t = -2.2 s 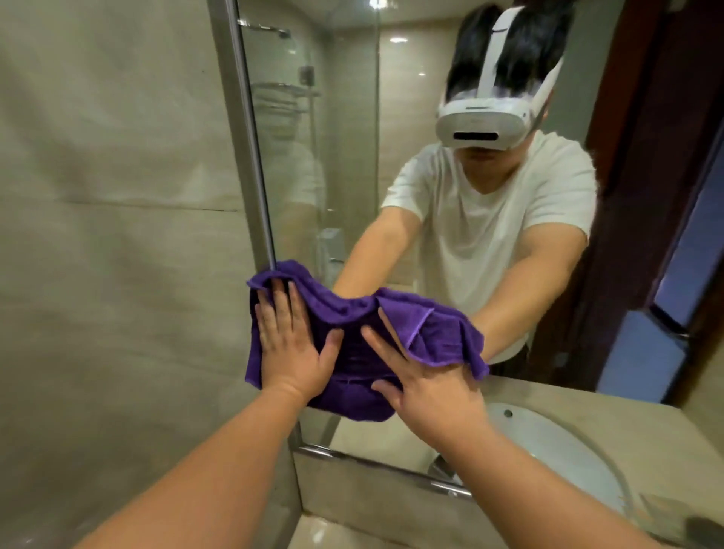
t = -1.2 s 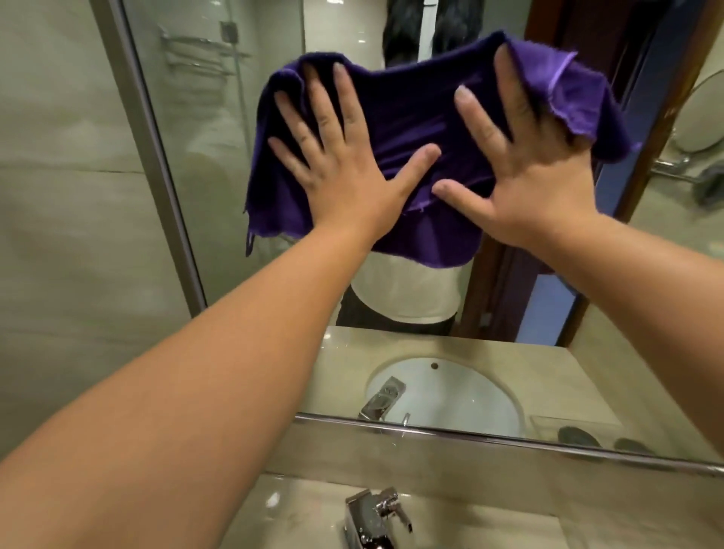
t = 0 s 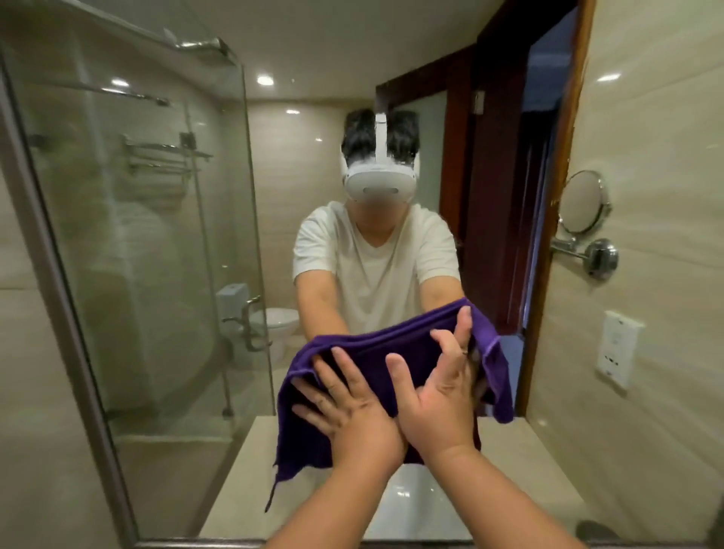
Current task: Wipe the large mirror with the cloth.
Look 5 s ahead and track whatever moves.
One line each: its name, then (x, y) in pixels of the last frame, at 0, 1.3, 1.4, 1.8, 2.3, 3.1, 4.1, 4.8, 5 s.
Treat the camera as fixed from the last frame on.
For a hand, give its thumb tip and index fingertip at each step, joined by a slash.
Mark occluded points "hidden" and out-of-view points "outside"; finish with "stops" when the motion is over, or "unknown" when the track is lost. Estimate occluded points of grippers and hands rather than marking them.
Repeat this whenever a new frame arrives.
purple cloth: (390, 385) (384, 205) (384, 205) (329, 28) (246, 157) outside outside outside outside
left hand: (392, 393)/(327, 344) (385, 192)/(327, 117) (377, 167)/(317, 114) outside (225, 145)/(186, 82) outside outside outside outside
right hand: (394, 361)/(429, 332) (403, 173)/(474, 116) (394, 182)/(465, 123) outside (238, 128)/(306, 55) outside outside outside outside

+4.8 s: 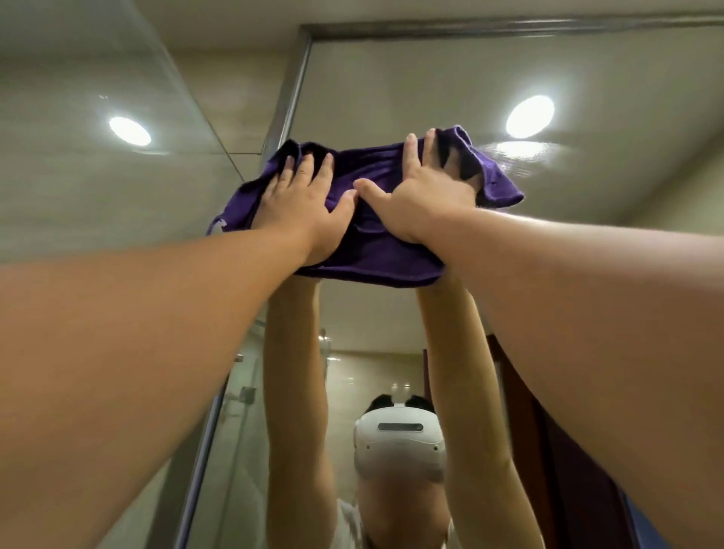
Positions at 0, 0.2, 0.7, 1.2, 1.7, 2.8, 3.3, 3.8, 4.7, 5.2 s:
purple cloth: (364, 209) (375, 208) (560, 196) (664, 245) outside outside outside outside outside hidden
left hand: (350, 189)/(324, 150) (360, 185)/(325, 148) (555, 175)/(509, 137) (673, 217)/(612, 171) outside outside outside outside outside unknown
right hand: (357, 179)/(413, 136) (372, 185)/(419, 137) (574, 174)/(603, 131) (695, 216)/outside outside outside outside outside outside unknown

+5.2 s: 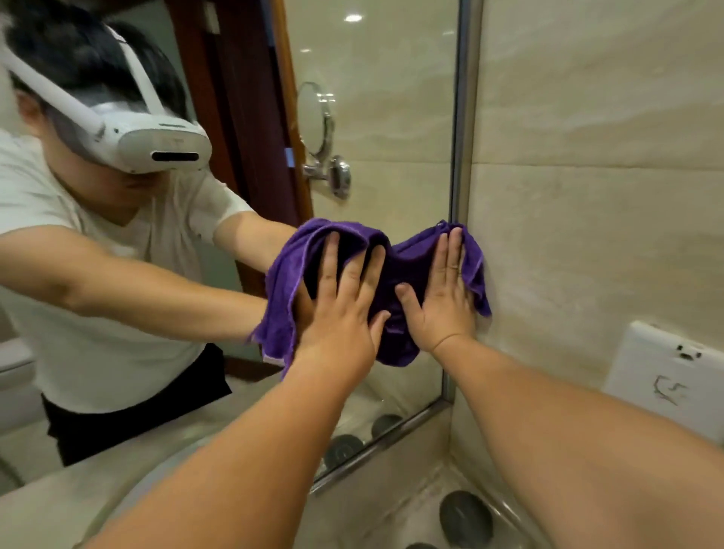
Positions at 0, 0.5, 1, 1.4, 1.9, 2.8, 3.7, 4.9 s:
purple cloth: (376, 292) (377, 390) (361, 453) (305, 497) outside outside hidden outside
left hand: (392, 307)/(377, 240) (377, 409)/(373, 360) (330, 493)/(344, 437) (264, 547)/(276, 494) outside outside unknown
right hand: (396, 281)/(451, 232) (398, 374)/(443, 331) (376, 428)/(423, 396) (322, 474)/(375, 434) outside/(267, 507) outside unknown

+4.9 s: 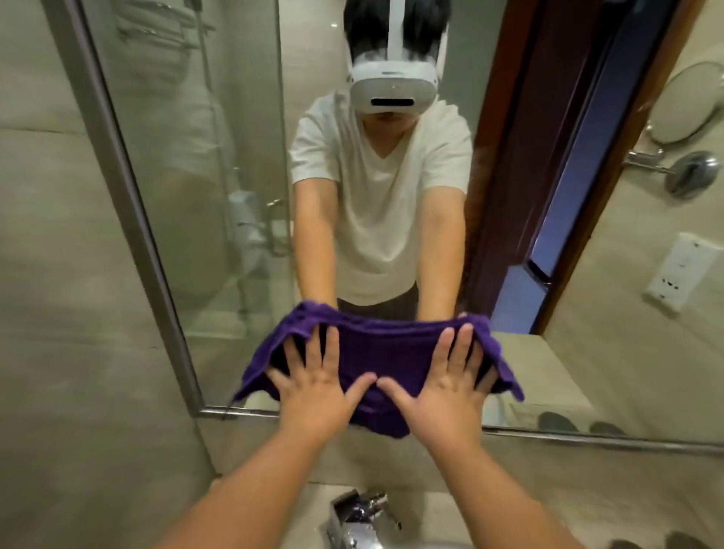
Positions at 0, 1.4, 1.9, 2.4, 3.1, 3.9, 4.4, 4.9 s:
purple cloth: (382, 364) (664, 288) (600, 381) (626, 214) (722, 300) (570, 421) (398, 418) (236, 403)
left hand: (371, 368)/(317, 319) (663, 306)/(664, 233) (581, 393)/(575, 333) (600, 248)/(585, 161) (704, 324)/(716, 249) (567, 459)/(570, 422) (370, 443)/(369, 408) (216, 421)/(189, 386)
right hand: (381, 377)/(451, 324) (723, 270)/outside (635, 374)/(719, 360) (661, 183)/outside outside (617, 416)/(665, 436) (428, 413)/(488, 420) (218, 391)/(295, 406)

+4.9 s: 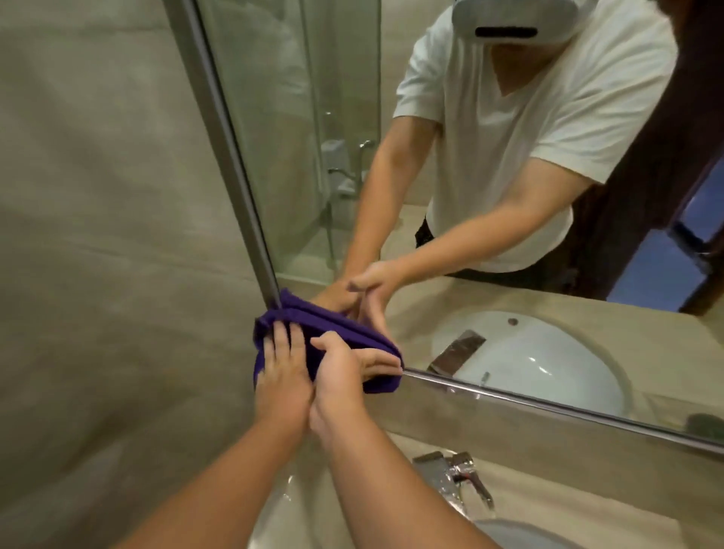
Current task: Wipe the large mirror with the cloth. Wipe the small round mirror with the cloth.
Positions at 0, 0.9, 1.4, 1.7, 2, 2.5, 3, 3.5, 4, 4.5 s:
purple cloth: (326, 343) outside hidden hidden hidden hidden hidden hidden hidden hidden
left hand: (307, 357)/(283, 320) outside unknown
right hand: (310, 328)/(384, 356) outside unknown

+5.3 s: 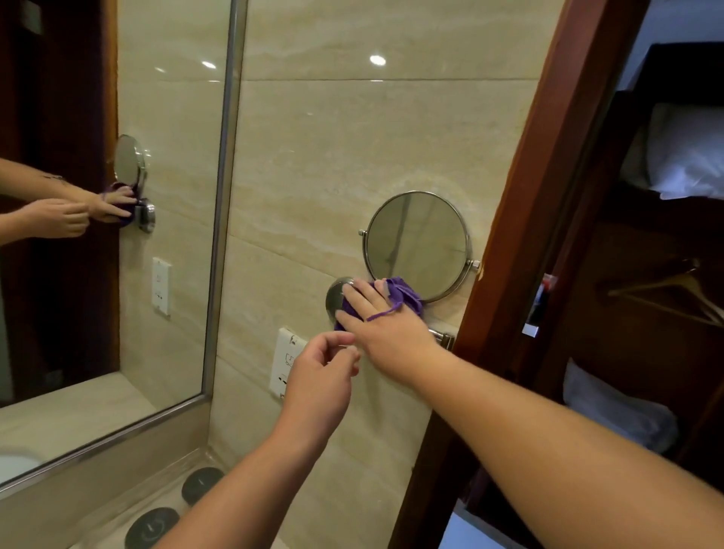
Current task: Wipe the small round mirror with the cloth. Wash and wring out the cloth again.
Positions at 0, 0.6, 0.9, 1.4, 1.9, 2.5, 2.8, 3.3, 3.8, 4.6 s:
purple cloth: (380, 306) (453, 194) (406, 285) (385, 244) (412, 203) (393, 288) (387, 215) (396, 276) (424, 229) outside
left hand: (352, 349)/(356, 338) (357, 345)/(362, 332) (354, 335)/(360, 324) (326, 336)/(331, 324) (329, 335)/(335, 322) (356, 329)/(362, 318) (351, 334)/(357, 323) (328, 330)/(333, 319) (276, 339)/(283, 325) outside
right hand: (363, 330)/(340, 307) (425, 227)/(414, 190) (401, 307)/(363, 291) (364, 265)/(348, 240) (382, 222)/(379, 187) (384, 312)/(362, 283) (368, 236)/(359, 207) (378, 299)/(361, 260) (391, 263)/(381, 229) outside/(98, 487)

